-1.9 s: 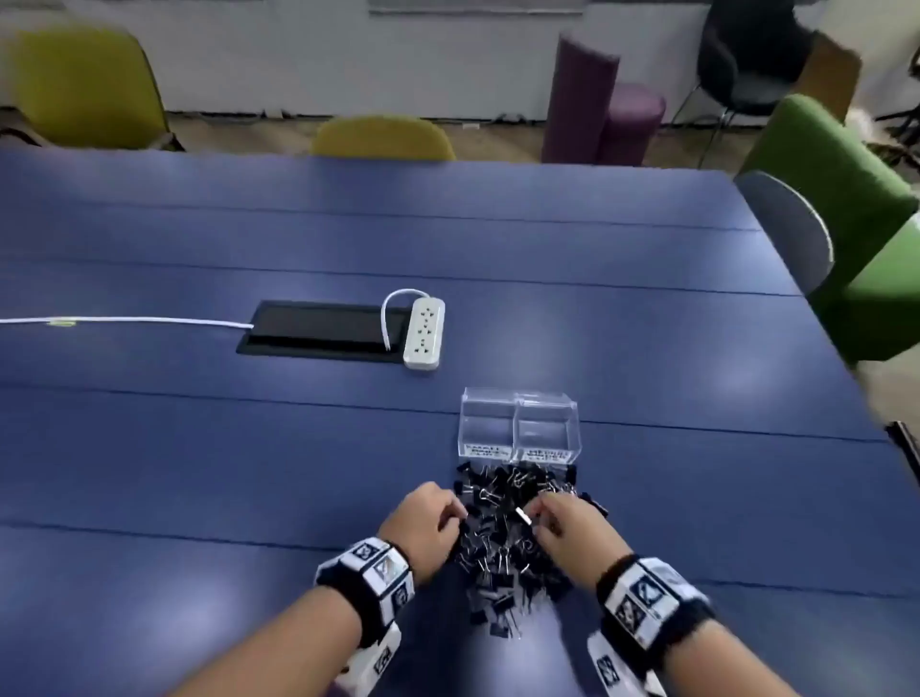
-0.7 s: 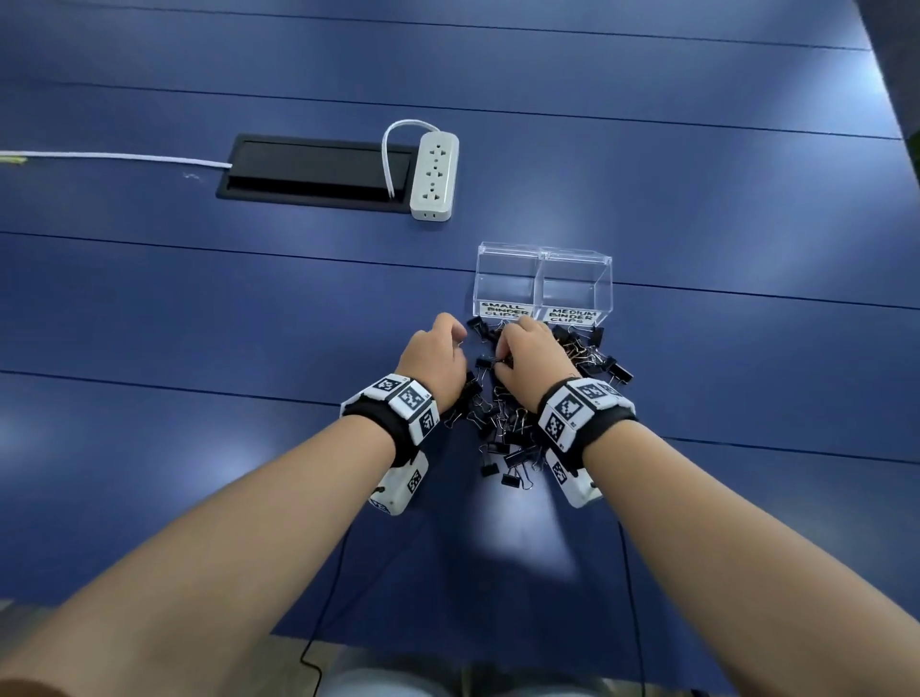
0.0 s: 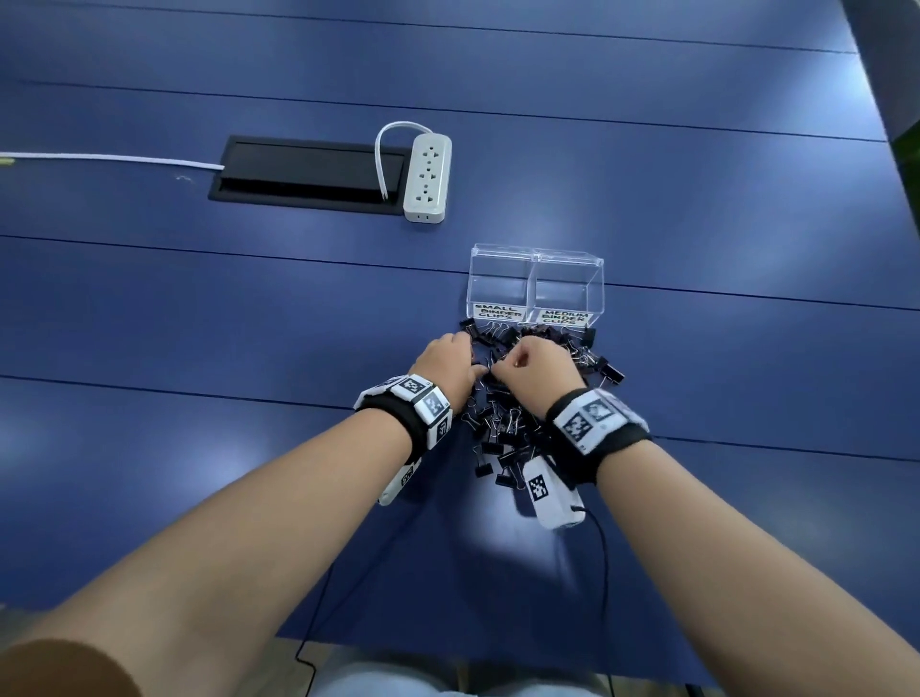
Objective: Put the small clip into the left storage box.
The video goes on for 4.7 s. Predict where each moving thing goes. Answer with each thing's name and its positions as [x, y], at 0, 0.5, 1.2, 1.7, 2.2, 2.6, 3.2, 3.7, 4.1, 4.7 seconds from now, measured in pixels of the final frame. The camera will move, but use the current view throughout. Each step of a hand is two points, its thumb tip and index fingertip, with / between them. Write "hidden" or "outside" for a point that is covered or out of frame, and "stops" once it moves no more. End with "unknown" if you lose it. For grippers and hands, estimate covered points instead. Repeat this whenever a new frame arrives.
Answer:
left hand: [485, 362]/[465, 355] [473, 332]/[468, 334] [463, 312]/[467, 296] [456, 390]/[462, 368] [465, 396]/[456, 374] [457, 372]/[466, 371] [486, 418]/[489, 401] [486, 402]/[477, 394] [482, 298]/[489, 300] [470, 307]/[478, 294]
right hand: [500, 361]/[508, 369] [486, 374]/[504, 371] [514, 274]/[508, 267] [510, 405]/[495, 396] [510, 397]/[497, 384] [504, 386]/[498, 381] [506, 389]/[502, 383] [516, 379]/[525, 382] [506, 400]/[515, 389] [512, 275]/[517, 272]

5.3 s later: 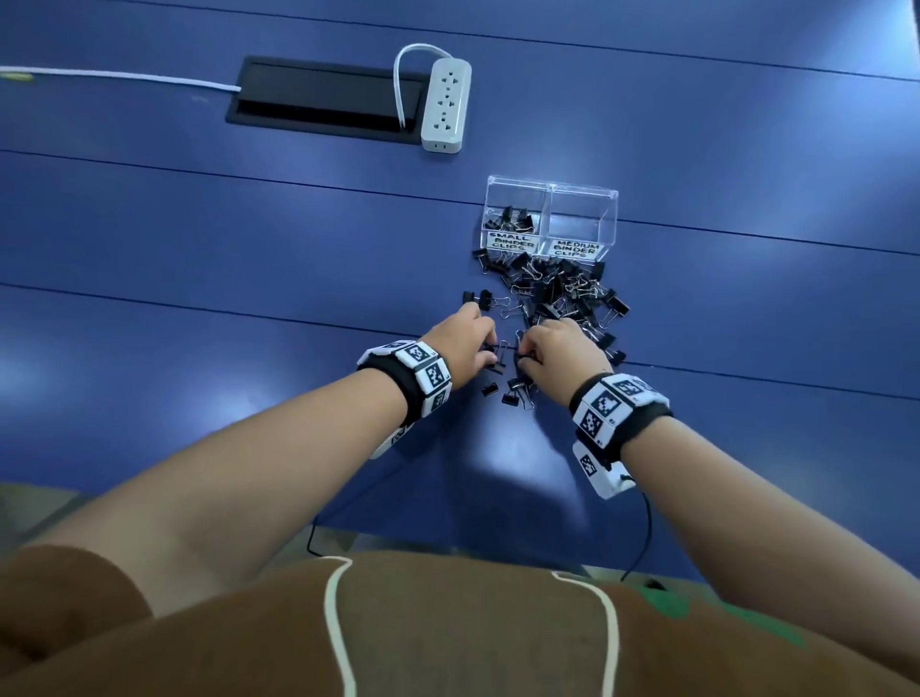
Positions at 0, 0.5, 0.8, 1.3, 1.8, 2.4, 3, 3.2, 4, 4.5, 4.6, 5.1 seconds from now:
black small binder clip: hidden [511, 398] [515, 382] [624, 354] hidden hidden hidden hidden hidden hidden hidden hidden
black small binder clip: hidden hidden hidden hidden hidden hidden [489, 263] [481, 274] [482, 287] [484, 278] [484, 280] [468, 289]
left hand: [494, 355]/[488, 342] [472, 351]/[470, 345] [462, 349]/[480, 343] [490, 391]/[489, 377] [520, 327]/[516, 323] [530, 199]/[528, 189] [460, 278]/[484, 254] [456, 281]/[471, 272] [456, 285]/[465, 275] [484, 280]/[461, 279] [484, 286]/[457, 280] [460, 297]/[455, 286]
right hand: [526, 359]/[524, 357] [506, 407]/[506, 388] [513, 380]/[510, 372] [625, 340]/[607, 342] [558, 397]/[566, 383] [578, 226]/[571, 252] [521, 258]/[508, 263] [525, 288]/[516, 284] [506, 283]/[506, 285] [516, 286]/[510, 277] [517, 288]/[510, 283] [493, 273]/[482, 271]

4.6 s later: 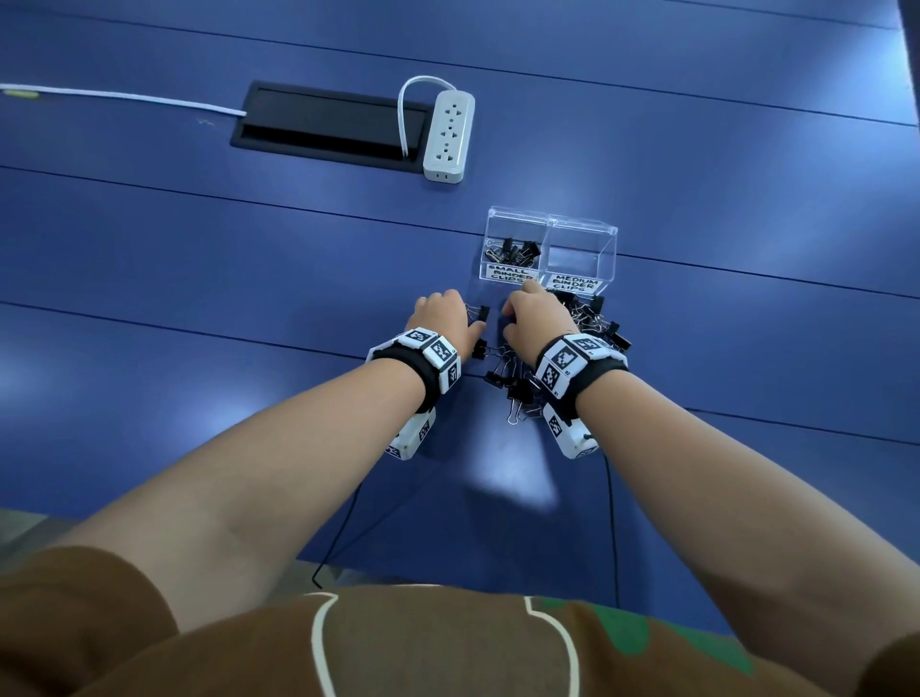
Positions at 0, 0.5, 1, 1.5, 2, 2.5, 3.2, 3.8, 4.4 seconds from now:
black small binder clip: hidden hidden [517, 298] [530, 238] hidden hidden hidden hidden hidden
left hand: [482, 318]/[454, 311] [458, 328]/[453, 317] [490, 240]/[500, 238] [483, 255]/[499, 243] [499, 359]/[496, 348] [516, 375]/[512, 363] [525, 374]/[523, 366] [535, 349]/[520, 333] [501, 327]/[514, 330]
right hand: [515, 322]/[508, 315] [492, 306]/[481, 303] [523, 300]/[520, 304] [530, 243]/[518, 238] [566, 354]/[550, 347] [578, 385]/[565, 365] [545, 376]/[548, 374] [539, 393]/[545, 380] [548, 376]/[542, 362]

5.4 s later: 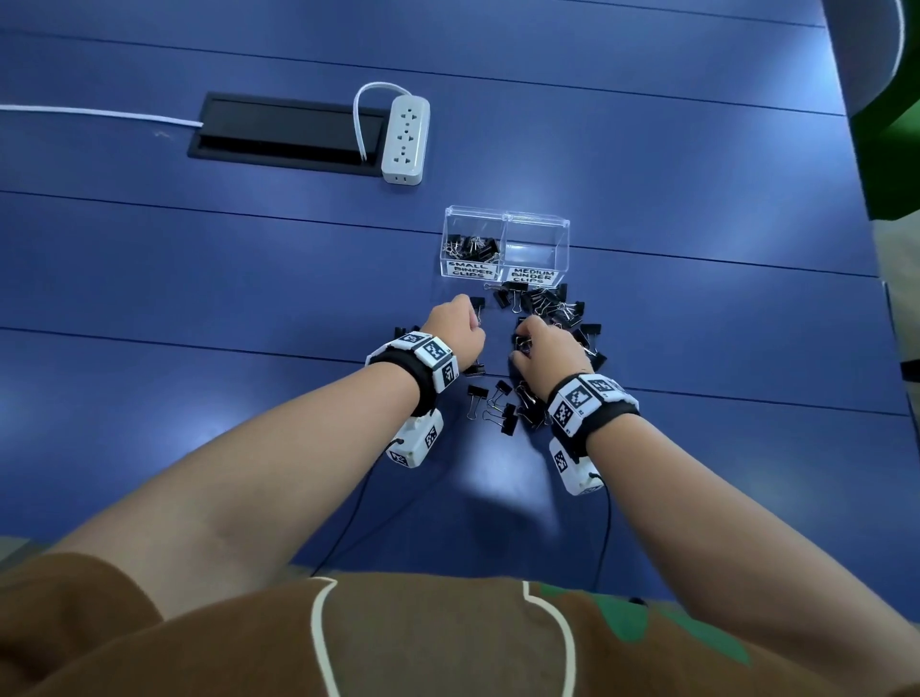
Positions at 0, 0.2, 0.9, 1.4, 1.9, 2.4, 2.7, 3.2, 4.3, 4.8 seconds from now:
black small binder clip: hidden hidden hidden hidden hidden hidden hidden hidden [520, 285] [494, 234]
left hand: [469, 328]/[471, 324] [471, 318]/[479, 310] [506, 389]/[508, 369] [496, 361]/[483, 352] [477, 221]/[470, 216] [474, 313]/[470, 310] [470, 334]/[459, 328] [473, 298]/[473, 297] [482, 245]/[479, 241] [453, 237]/[469, 229]
right hand: [516, 351]/[522, 334] [520, 349]/[526, 342] [553, 315]/[542, 317] [503, 232]/[483, 228] [557, 340]/[542, 341] [539, 329]/[527, 317] [528, 339]/[519, 333] [509, 337]/[495, 312] [527, 275]/[517, 274] [503, 230]/[487, 222]

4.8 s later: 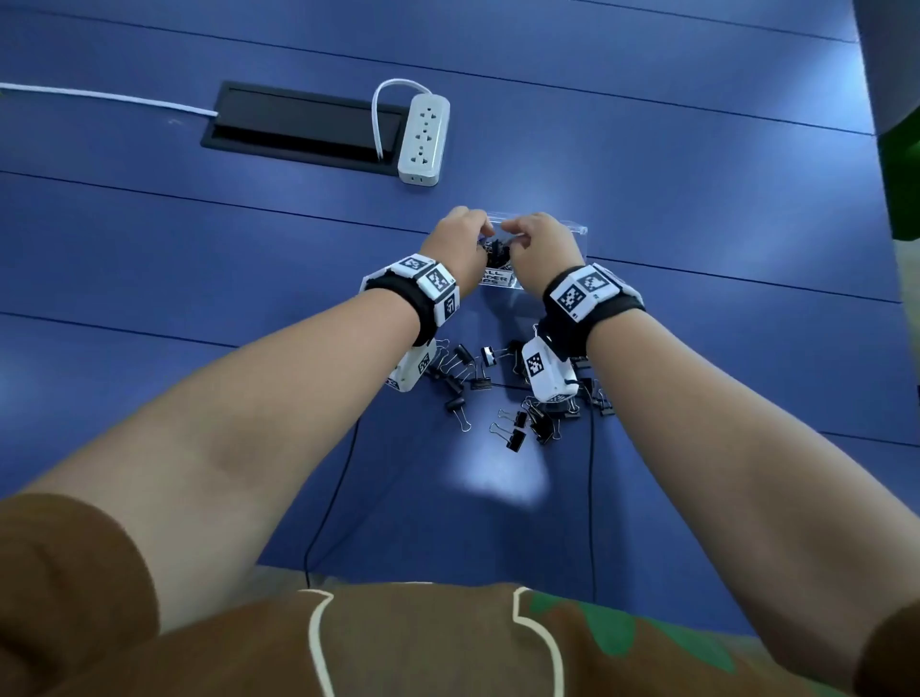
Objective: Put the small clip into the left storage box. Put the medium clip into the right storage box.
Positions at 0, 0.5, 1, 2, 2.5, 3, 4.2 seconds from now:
left hand: [469, 243]/[486, 234] [508, 363]/[517, 336] [543, 359]/[548, 334] [497, 312]/[506, 312] [510, 335]/[525, 326] [497, 257]/[499, 253] [507, 349]/[512, 329]
right hand: [522, 238]/[504, 228] [580, 361]/[569, 337] [599, 370]/[582, 363] [578, 323]/[571, 330] [570, 314]/[567, 313] [540, 342]/[545, 343] [603, 382]/[590, 365]

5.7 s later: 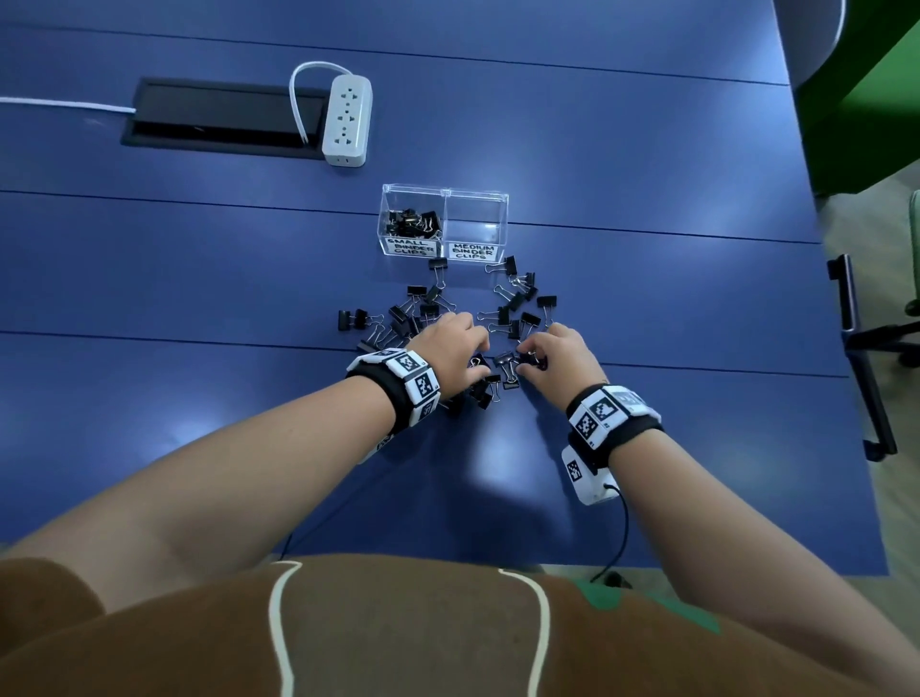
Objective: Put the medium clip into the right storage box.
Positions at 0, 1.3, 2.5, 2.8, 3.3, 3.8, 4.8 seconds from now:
left hand: [487, 368]/[480, 348] [481, 339]/[487, 329] [494, 365]/[497, 352] [502, 370]/[497, 353] [467, 339]/[480, 338] [445, 288]/[466, 299] [419, 310]/[420, 305]
right hand: [519, 364]/[520, 350] [526, 374]/[529, 370] [556, 301]/[538, 301] [549, 355]/[548, 353] [538, 297]/[539, 291] [525, 304]/[536, 304] [514, 287]/[513, 288]

